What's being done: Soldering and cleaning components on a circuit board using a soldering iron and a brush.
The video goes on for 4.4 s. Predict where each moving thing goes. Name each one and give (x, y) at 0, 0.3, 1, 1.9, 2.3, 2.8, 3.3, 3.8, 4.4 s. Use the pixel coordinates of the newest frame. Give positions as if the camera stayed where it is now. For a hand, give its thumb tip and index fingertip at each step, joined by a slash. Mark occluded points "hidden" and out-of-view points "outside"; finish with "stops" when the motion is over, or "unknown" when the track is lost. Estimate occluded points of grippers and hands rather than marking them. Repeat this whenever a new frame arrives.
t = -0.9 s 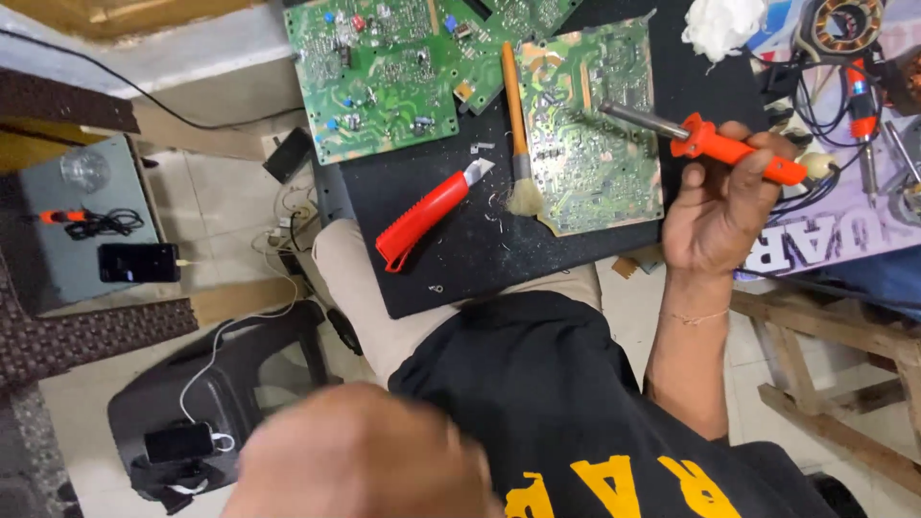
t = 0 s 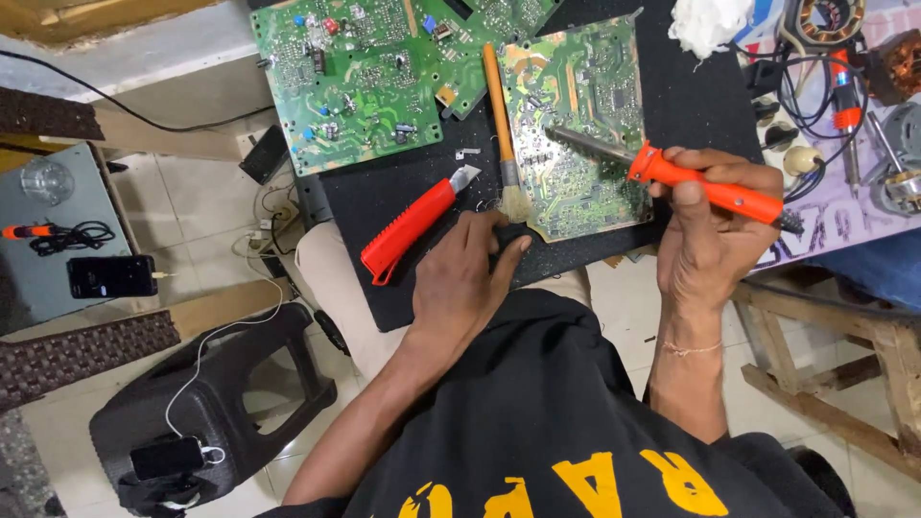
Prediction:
orange soldering iron: (673, 174) (674, 172) (711, 152) (652, 182) (652, 188) (643, 179) (627, 183) (646, 155) (615, 166)
left hand: (525, 239)/(502, 227) (527, 234)/(498, 231) (513, 222)/(487, 229) stops
right hand: (686, 183)/(716, 175) (673, 181)/(721, 170) (721, 164)/(760, 154) (642, 191)/(671, 186) (644, 200)/(668, 190) (640, 188)/(670, 181) (613, 197)/(629, 195) (642, 151)/(671, 145) (608, 181)/(620, 180)

